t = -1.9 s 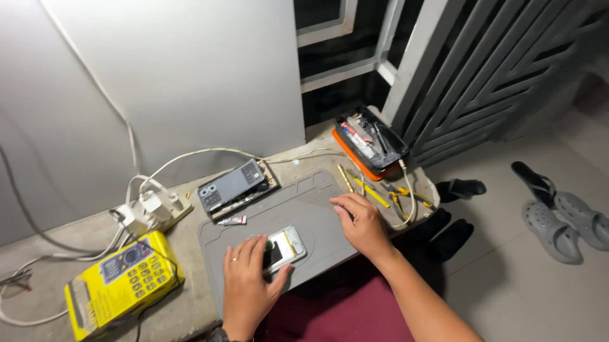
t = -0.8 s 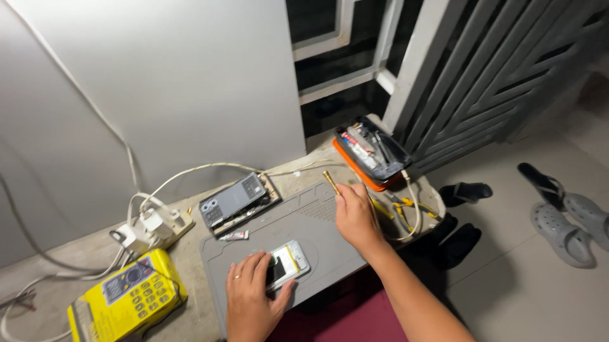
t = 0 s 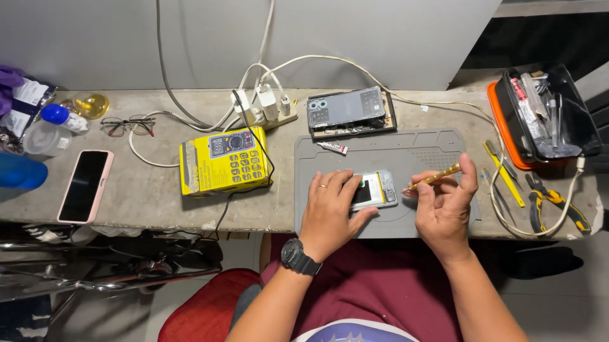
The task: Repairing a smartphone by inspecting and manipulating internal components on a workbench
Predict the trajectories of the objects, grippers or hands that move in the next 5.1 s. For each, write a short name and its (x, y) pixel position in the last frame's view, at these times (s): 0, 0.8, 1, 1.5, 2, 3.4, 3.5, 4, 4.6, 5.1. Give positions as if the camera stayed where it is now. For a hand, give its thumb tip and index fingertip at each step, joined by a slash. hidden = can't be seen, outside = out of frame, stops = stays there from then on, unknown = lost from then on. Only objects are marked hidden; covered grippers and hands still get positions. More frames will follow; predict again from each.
gold precision screwdriver: (433, 178) (426, 187) (422, 189) (405, 195) (410, 192) (415, 192) (413, 192) (420, 190) (456, 192) (450, 194)
left hand: (376, 211)/(360, 177) (377, 210)/(360, 176) (377, 210)/(360, 176) (376, 209)/(360, 176) (376, 209)/(361, 175) (386, 199)/(387, 202) (386, 199)/(387, 202) (391, 195)/(388, 199) (392, 192)/(390, 197) (393, 192)/(390, 193)
right hand: (424, 185)/(468, 156) (418, 193)/(454, 167) (414, 196)/(447, 170) (397, 199)/(415, 181) (411, 195)/(418, 178) (416, 190)/(422, 168) (411, 191)/(420, 169) (418, 192)/(426, 169) (458, 190)/(477, 168) (451, 192)/(465, 171)

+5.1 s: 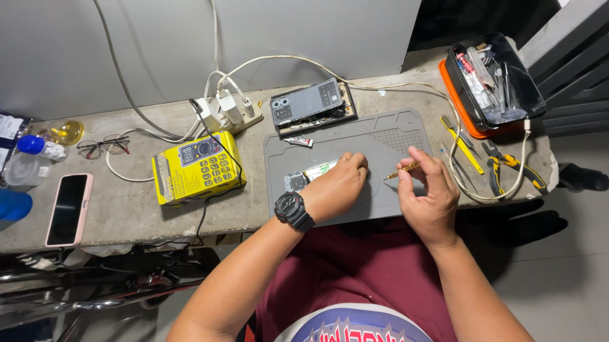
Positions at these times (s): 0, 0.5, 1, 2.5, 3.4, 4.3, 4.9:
gold precision screwdriver: (402, 171) (401, 172) (411, 173) (351, 181) (357, 176) (360, 173) (368, 172)
left hand: (358, 177)/(357, 178) (355, 169)/(353, 173) (404, 125)/(402, 117) (342, 189)/(351, 178) (349, 188)/(347, 189) (351, 183)/(351, 184) (355, 183)/(355, 183)
right hand: (406, 169)/(413, 147) (403, 172)/(416, 149) (411, 175)/(435, 153) (355, 186)/(348, 172) (358, 179)/(355, 157) (359, 178)/(358, 158) (371, 175)/(368, 153)

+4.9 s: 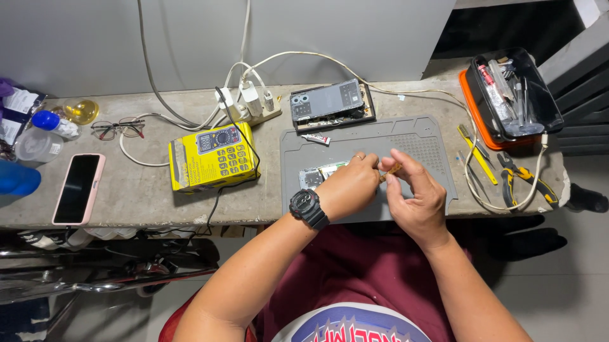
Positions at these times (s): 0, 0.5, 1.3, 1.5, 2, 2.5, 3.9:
gold precision screwdriver: (390, 171) (423, 170) (435, 174) (434, 173) (396, 169) (383, 168) (386, 168)
left hand: (370, 182)/(370, 183) (366, 180)/(365, 181) (416, 130)/(416, 126) (410, 126)/(407, 126) (350, 181)/(357, 171) (353, 179)/(359, 170) (371, 177)/(369, 177)
right hand: (392, 174)/(392, 152) (428, 168)/(439, 148) (439, 175)/(462, 157) (432, 174)/(461, 154) (391, 173)/(411, 148) (377, 170)/(386, 150) (390, 164)/(387, 141)

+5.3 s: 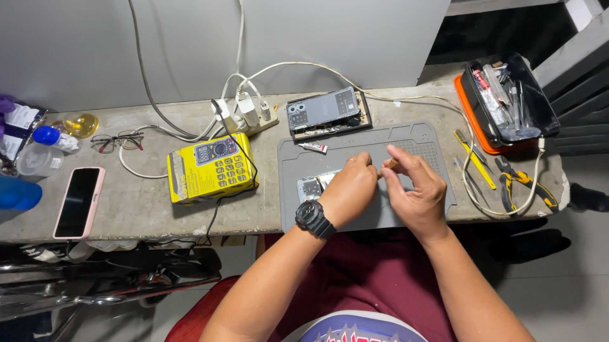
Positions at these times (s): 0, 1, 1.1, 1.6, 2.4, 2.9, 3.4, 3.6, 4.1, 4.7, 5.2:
gold precision screwdriver: (388, 165) (429, 180) (426, 180) (390, 178) (383, 177) (374, 175) (375, 174) (374, 171) (372, 172) (378, 170) (425, 173)
left hand: (371, 175)/(365, 179) (412, 131)/(411, 133) (408, 130)/(406, 133) (354, 183)/(363, 170) (353, 181)/(362, 177) (350, 183)/(361, 177) (354, 183)/(359, 182) (356, 182)/(358, 182) (361, 181)/(358, 185) stops
right hand: (387, 168)/(391, 147) (430, 183)/(451, 166) (425, 182)/(447, 165) (389, 181)/(404, 159) (382, 179)/(394, 156) (370, 176)/(373, 156) (374, 174)/(375, 153) (374, 174)/(373, 152) (372, 174)/(368, 155) (377, 171)/(374, 152) (433, 171)/(441, 153)

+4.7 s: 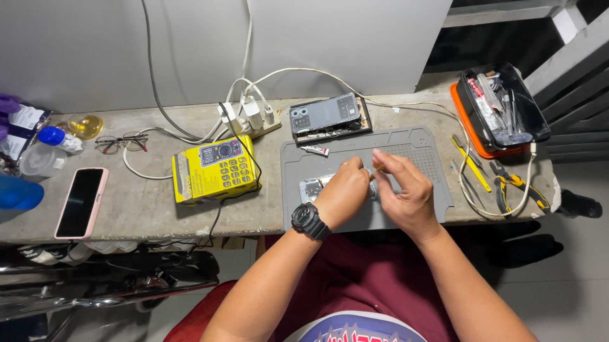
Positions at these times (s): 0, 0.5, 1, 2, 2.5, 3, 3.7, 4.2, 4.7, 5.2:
gold precision screwdriver: (378, 169) (422, 173) (435, 176) (391, 171) (389, 170) (373, 168) (378, 165) (380, 164) (382, 161) (398, 164)
left hand: (361, 180)/(359, 184) (362, 178)/(358, 183) (412, 139)/(408, 136) (355, 177)/(359, 171) (354, 177)/(359, 170) (354, 176)/(359, 171) (363, 180)/(360, 181) stops
right hand: (377, 171)/(374, 152) (429, 171)/(437, 154) (440, 177)/(461, 158) (388, 172)/(404, 149) (387, 171)/(401, 149) (374, 167)/(367, 149) (380, 162)/(377, 139) (385, 161)/(380, 139) (381, 166)/(379, 143) (404, 163)/(406, 142)

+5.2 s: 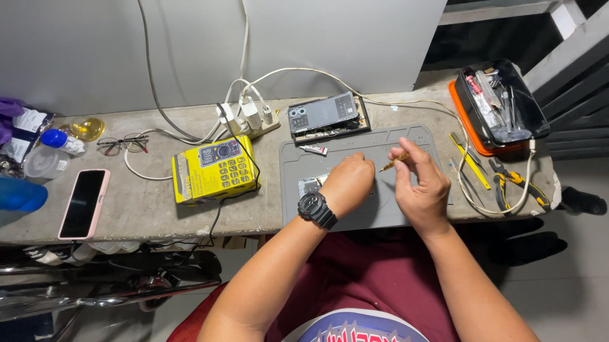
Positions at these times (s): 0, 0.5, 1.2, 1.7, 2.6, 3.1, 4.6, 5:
gold precision screwdriver: (394, 161) (427, 172) (429, 173) (424, 171) (375, 165) (369, 163) stops
left hand: (364, 179)/(360, 178) (369, 171)/(364, 168) (410, 131)/(406, 131) (385, 141)/(385, 142) (352, 182)/(361, 175) (352, 181)/(359, 176) (359, 178)/(354, 180) (364, 174)/(355, 178)
right hand: (401, 161)/(402, 139) (432, 172)/(451, 153) (433, 175)/(452, 155) (428, 171)/(445, 150) (378, 165)/(380, 144) (366, 161)/(364, 144) (370, 161)/(363, 144) (370, 164)/(370, 144)

